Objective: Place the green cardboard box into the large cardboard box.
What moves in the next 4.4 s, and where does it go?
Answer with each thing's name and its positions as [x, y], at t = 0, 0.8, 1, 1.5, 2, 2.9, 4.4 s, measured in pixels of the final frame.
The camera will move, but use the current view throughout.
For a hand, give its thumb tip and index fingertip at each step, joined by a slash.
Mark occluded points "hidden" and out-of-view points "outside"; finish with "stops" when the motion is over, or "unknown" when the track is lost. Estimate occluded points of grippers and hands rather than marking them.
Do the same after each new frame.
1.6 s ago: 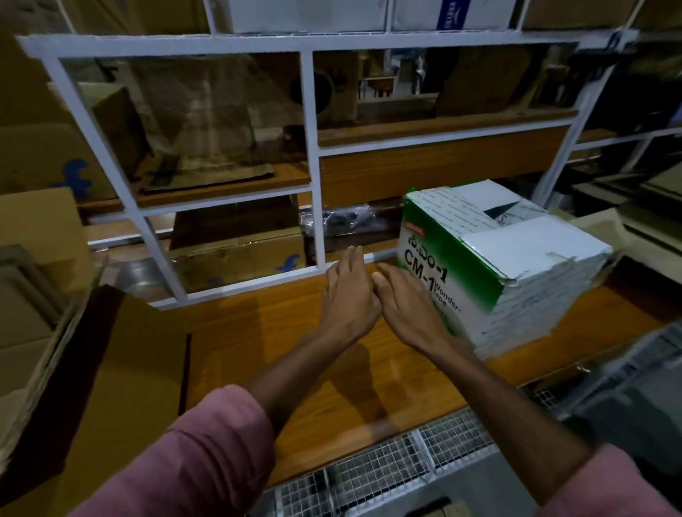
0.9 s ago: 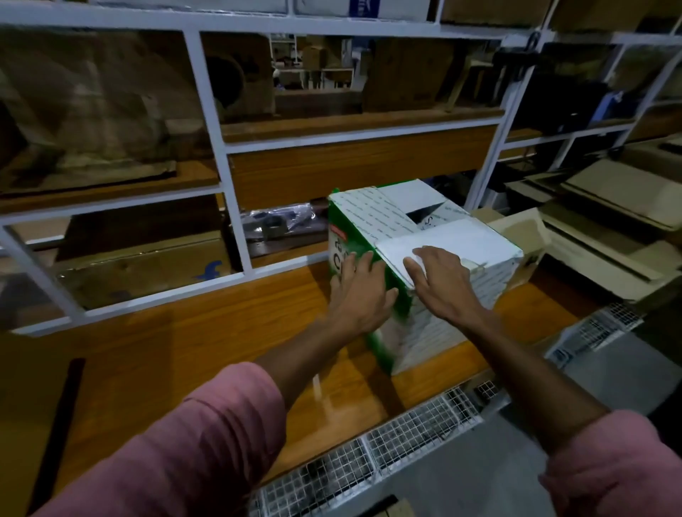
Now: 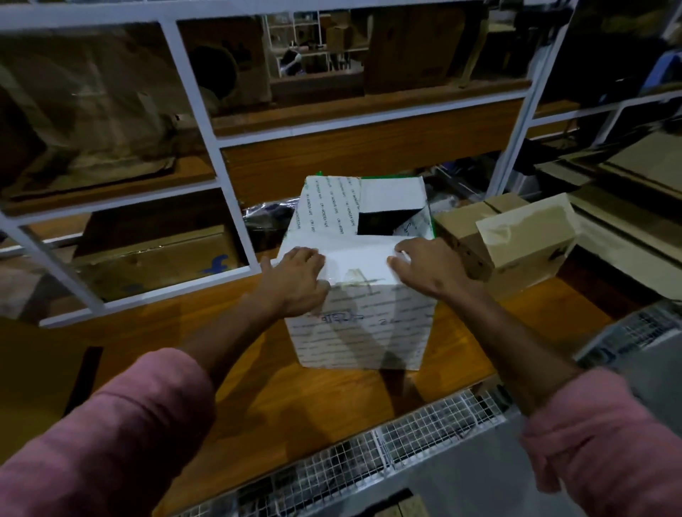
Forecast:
green and white cardboard box: [360, 272] [180, 378] [183, 382] [204, 393] [204, 418] outside hidden
left hand: [325, 278]/[321, 258] [179, 330]/[180, 300] [159, 339]/[165, 307] [159, 350]/[156, 316] [158, 366]/[144, 332] outside unknown
right hand: [387, 253]/[397, 249] [203, 322]/[209, 325] [260, 320]/[273, 306] [295, 321]/[315, 287] [288, 335]/[312, 290] outside outside

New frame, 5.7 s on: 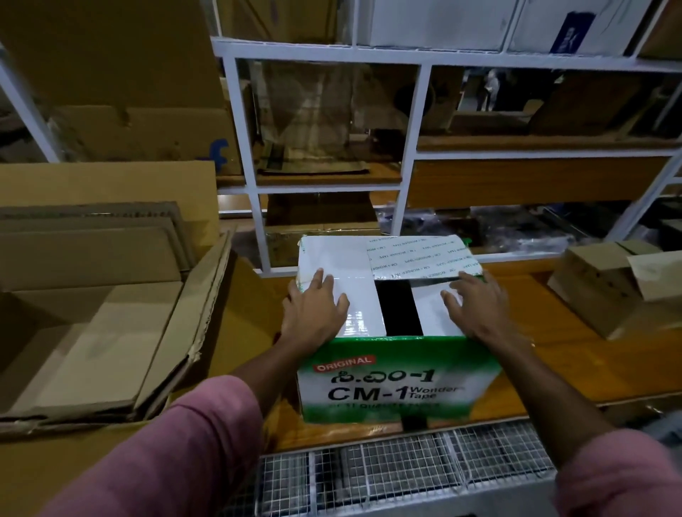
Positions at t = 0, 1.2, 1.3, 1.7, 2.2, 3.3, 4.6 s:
green and white cardboard box: [392, 330] [326, 306] [326, 306] [326, 306] [326, 306] [326, 306] [393, 333]
large open cardboard box: [91, 341] [15, 362] outside [5, 368] [26, 364] [57, 355] [91, 350]
left hand: [347, 296]/[331, 274] [87, 316]/[79, 328] [89, 286]/[93, 305] [145, 335]/[169, 333] [107, 313]/[118, 306] [126, 279]/[118, 246] [352, 314]/[320, 289]
right hand: [446, 292]/[452, 287] [87, 298]/[98, 291] [74, 269]/[76, 261] [145, 295]/[151, 307] [147, 312]/[164, 305] [123, 308]/[135, 300] [444, 302]/[461, 286]

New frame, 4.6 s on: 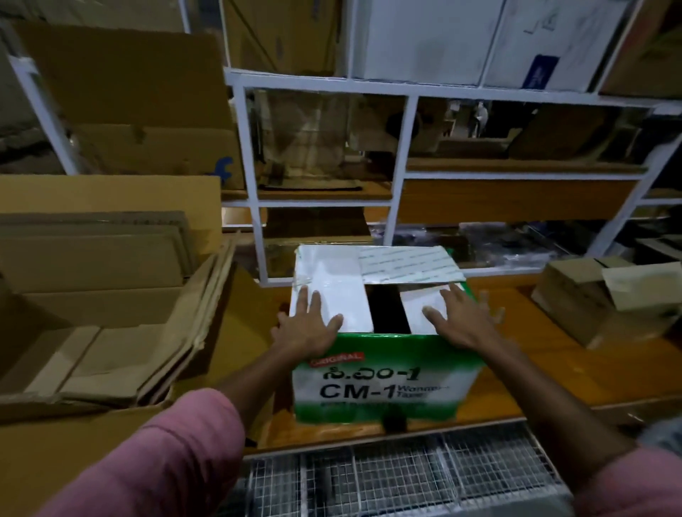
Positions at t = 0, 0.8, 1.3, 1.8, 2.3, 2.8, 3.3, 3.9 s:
green and white cardboard box: [382, 333] [385, 330] [396, 265] [358, 141] outside outside outside [13, 327]
left hand: [343, 313]/[314, 292] [347, 302]/[323, 279] [353, 239]/[331, 209] [272, 81]/[246, 34] outside outside outside outside
right hand: [426, 302]/[444, 291] [436, 301]/[443, 290] [461, 243]/[466, 230] [450, 92]/[463, 83] [90, 17]/[179, 50] outside [1, 278]/[53, 285] [61, 304]/[99, 291]

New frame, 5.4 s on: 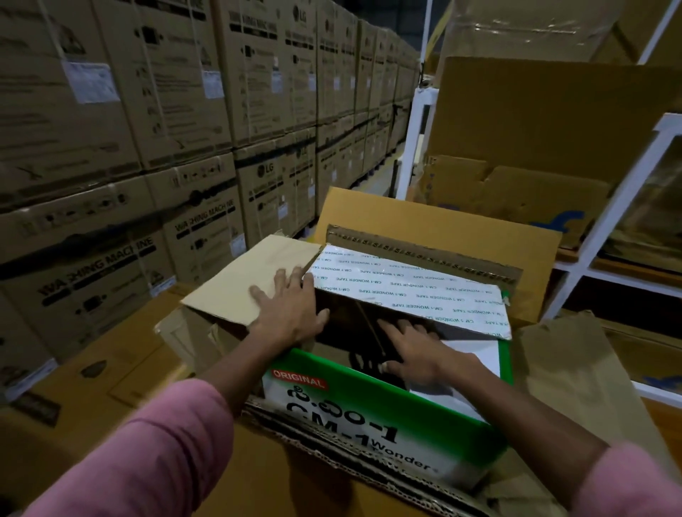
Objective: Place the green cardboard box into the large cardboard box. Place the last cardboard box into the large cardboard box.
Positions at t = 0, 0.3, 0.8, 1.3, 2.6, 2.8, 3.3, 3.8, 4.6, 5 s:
green and white cardboard box: [378, 368] [372, 360] [363, 366] [366, 361] [374, 346] [370, 335] [381, 349] [367, 325] stops
left hand: [328, 308]/[307, 273] [346, 297]/[335, 291] [360, 321]/[349, 304] [356, 321]/[349, 324] [459, 284]/[428, 294] [431, 255]/[411, 271] [385, 383]/[367, 393] [557, 425]/[556, 380] outside outside
right hand: [383, 363]/[382, 316] [396, 289]/[407, 244] [414, 286]/[428, 256] [390, 343]/[401, 340] [518, 310]/[497, 301] [493, 292]/[452, 321] [395, 419]/[395, 407] [561, 405]/[550, 369] outside outside

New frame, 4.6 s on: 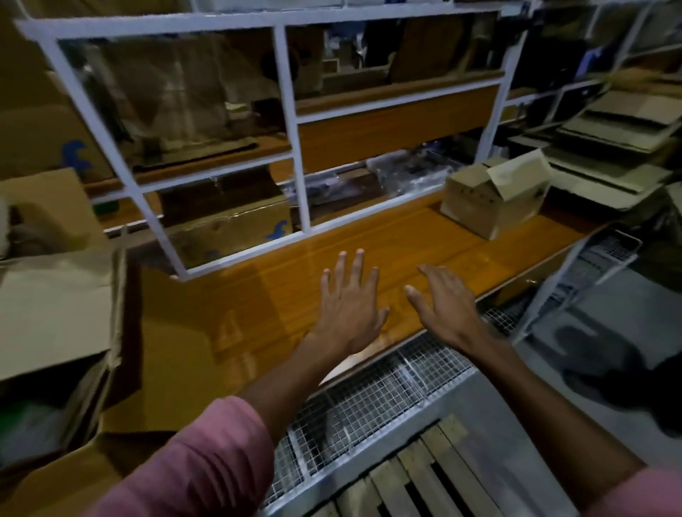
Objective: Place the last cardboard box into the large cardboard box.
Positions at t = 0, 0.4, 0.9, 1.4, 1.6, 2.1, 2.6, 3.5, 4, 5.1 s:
small brown cardboard box: [496, 195] [496, 195] [496, 195] [496, 195] [493, 193] [494, 195] [457, 212] [336, 274] [332, 274] [330, 277]
left hand: [389, 306]/[375, 264] [429, 270]/[417, 237] [459, 223]/[448, 198] [476, 207]/[464, 190] [491, 201]/[479, 184] [497, 190]/[484, 181] [457, 210]/[444, 204] [303, 273]/[291, 267] [309, 273]/[291, 262] [313, 278]/[293, 266]
right hand: [408, 287]/[420, 268] [448, 256]/[458, 245] [469, 213]/[480, 206] [496, 179]/[502, 177] [496, 179]/[493, 187] [497, 183]/[496, 179] [456, 203]/[457, 197] [334, 265]/[332, 257] [334, 259]/[336, 249] [335, 262]/[334, 250]

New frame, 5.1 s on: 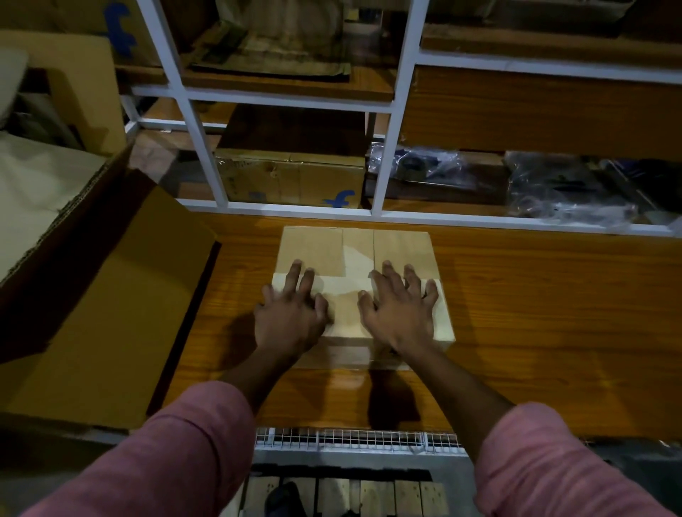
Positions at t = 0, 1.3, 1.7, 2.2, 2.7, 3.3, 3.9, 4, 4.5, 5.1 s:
small brown cardboard box: [360, 293] [369, 349] [370, 359] [363, 366] [340, 141] outside outside outside outside outside
left hand: [323, 298]/[309, 268] [329, 349]/[314, 310] [332, 351]/[314, 310] [324, 360]/[303, 315] [259, 113]/[221, 34] unknown
right hand: [363, 291]/[375, 269] [405, 351]/[419, 319] [414, 359]/[431, 322] [411, 366]/[429, 322] [447, 136]/[487, 77] outside outside outside outside outside

